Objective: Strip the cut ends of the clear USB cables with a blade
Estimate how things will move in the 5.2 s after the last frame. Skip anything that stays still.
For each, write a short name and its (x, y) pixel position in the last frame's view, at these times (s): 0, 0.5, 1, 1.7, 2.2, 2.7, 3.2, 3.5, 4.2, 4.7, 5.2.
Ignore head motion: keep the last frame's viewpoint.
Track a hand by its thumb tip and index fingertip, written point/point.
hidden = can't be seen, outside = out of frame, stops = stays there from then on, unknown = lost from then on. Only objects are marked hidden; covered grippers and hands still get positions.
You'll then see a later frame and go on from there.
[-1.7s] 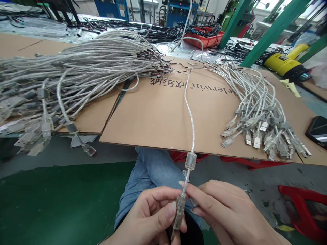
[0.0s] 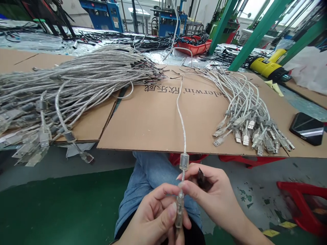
clear USB cable: (184, 141) (169, 133) (186, 139) (195, 144) (195, 144) (195, 144) (196, 144) (193, 142) (186, 141) stops
metal utility knife: (202, 179) (201, 201) (200, 203) (188, 201) (189, 202) (188, 201) (187, 200) (185, 199) (182, 198) (181, 198) (195, 198)
left hand: (175, 210)/(182, 199) (164, 187)/(170, 177) (171, 199)/(174, 196) (174, 206)/(174, 195) (176, 204)/(174, 193) (177, 205)/(174, 194) (175, 205)/(174, 197) (173, 202)/(172, 193) (170, 201)/(168, 193) (169, 203)/(165, 193) (167, 201)/(165, 193)
right hand: (179, 183)/(181, 188) (197, 161)/(190, 169) (186, 200)/(170, 215) (192, 196)/(182, 216) (191, 199)/(177, 213) (191, 202)/(170, 201) (191, 200)/(169, 198) (184, 196)/(169, 209) (183, 193)/(168, 204) (181, 196)/(169, 216) (178, 197)/(160, 213)

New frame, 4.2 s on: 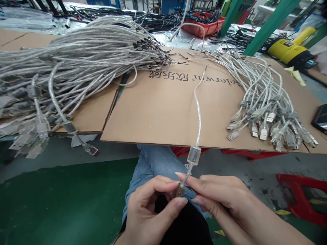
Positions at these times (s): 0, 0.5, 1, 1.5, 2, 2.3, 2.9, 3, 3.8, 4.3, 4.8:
clear USB cable: (199, 133) (199, 133) (198, 133) (199, 133) (201, 133) (201, 133) (194, 131) (194, 130) (212, 142) (205, 145) (209, 148)
metal utility knife: (197, 196) (197, 196) (215, 199) (216, 200) (201, 197) (202, 197) (225, 186) (228, 174) (219, 167) (210, 202) (203, 200)
left hand: (182, 198)/(182, 191) (181, 200)/(179, 192) (180, 199)/(178, 191) (182, 199)/(181, 195) (179, 199)/(182, 198) (180, 194)/(182, 195) (174, 185)/(179, 192) (173, 185)/(180, 193) (185, 191)/(206, 194) (194, 205)/(181, 195) (185, 193)/(186, 197)
right hand: (198, 191)/(181, 202) (197, 194)/(184, 215) (193, 196)/(174, 213) (189, 198)/(173, 201) (198, 200)/(179, 221) (198, 197)/(177, 216) (193, 191)/(209, 209) (200, 172)/(229, 198) (200, 161)/(192, 172) (205, 206)/(178, 191) (200, 206)/(181, 211)

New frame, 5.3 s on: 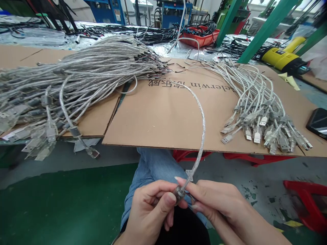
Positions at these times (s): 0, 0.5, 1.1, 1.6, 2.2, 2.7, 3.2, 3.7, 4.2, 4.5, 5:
clear USB cable: (201, 150) (195, 148) (186, 144) (198, 145) (199, 145) (220, 150) (172, 203) (180, 218) (175, 219) (175, 217) (172, 216)
metal utility knife: (193, 199) (221, 192) (201, 168) (188, 193) (207, 194) (253, 128) (202, 203) (212, 163) (206, 161) (227, 180) (228, 170)
left hand: (179, 192)/(186, 196) (187, 208)/(182, 191) (167, 178)/(182, 197) (169, 180)/(168, 224) (167, 178)/(178, 208) (173, 197)/(173, 200) (177, 166)/(179, 151) (192, 190)/(192, 187) (186, 186)/(192, 192) (187, 186)/(186, 191) (182, 176)/(185, 179)
right hand: (192, 201)/(177, 212) (199, 188)/(198, 191) (190, 160)/(171, 167) (187, 196)/(164, 214) (189, 195)/(172, 194) (248, 105)/(244, 98) (173, 212)/(170, 210) (187, 165)/(201, 177) (195, 158)/(176, 154) (191, 179)/(197, 175) (218, 173)/(193, 165)

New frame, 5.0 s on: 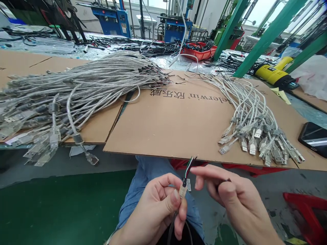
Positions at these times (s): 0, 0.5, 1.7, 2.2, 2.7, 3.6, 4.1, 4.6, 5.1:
clear USB cable: (171, 228) (168, 226) (179, 201) (180, 198) (183, 198) (174, 219) (172, 219) stops
metal utility knife: (225, 182) (202, 197) (199, 200) (202, 200) (218, 193) (193, 190) (189, 189) (188, 190) (184, 185)
left hand: (181, 187)/(184, 190) (181, 187)/(179, 196) (180, 189)/(177, 197) (182, 188)/(183, 193) (183, 188)/(181, 197) (184, 180)/(185, 186) (181, 180)/(179, 186) stops
right hand: (215, 185)/(192, 176) (192, 199)/(182, 222) (195, 202)/(183, 222) (197, 198)/(185, 213) (187, 193)/(195, 203) (196, 194)/(179, 170) (194, 192)/(179, 173) (193, 193)/(179, 173) (189, 186)/(176, 171)

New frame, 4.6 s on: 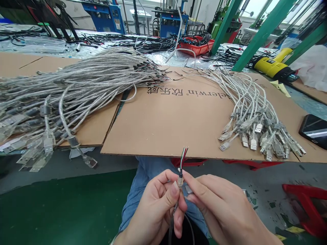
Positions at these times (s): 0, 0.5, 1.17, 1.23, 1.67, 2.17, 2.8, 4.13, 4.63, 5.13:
clear USB cable: (172, 221) (170, 221) (176, 189) (177, 188) (182, 173) (189, 168) (200, 174) hidden hidden hidden
metal utility knife: (189, 189) (184, 185) (213, 204) (214, 202) (213, 178) (206, 222) (220, 204) outside (290, 67) (235, 99)
right hand: (194, 192)/(179, 172) (189, 186)/(176, 171) (194, 192)/(173, 192) (195, 190)/(172, 189) (192, 171)/(175, 170) (205, 225)/(181, 201) (200, 202)/(183, 192) (321, 34)/(308, 45) unknown

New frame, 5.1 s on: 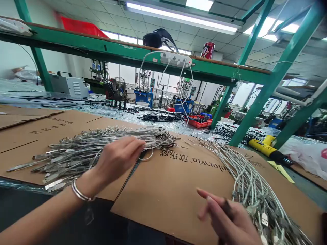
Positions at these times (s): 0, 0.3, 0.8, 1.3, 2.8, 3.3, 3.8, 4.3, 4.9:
metal utility knife: (227, 185) (201, 198) (209, 223) outside outside outside outside outside outside
clear USB cable: (147, 144) (156, 188) (199, 218) (206, 227) (201, 227) (194, 217) (195, 218) (196, 219) (199, 229)
left hand: (142, 147)/(142, 147) (168, 189)/(173, 189) outside outside outside outside outside outside outside

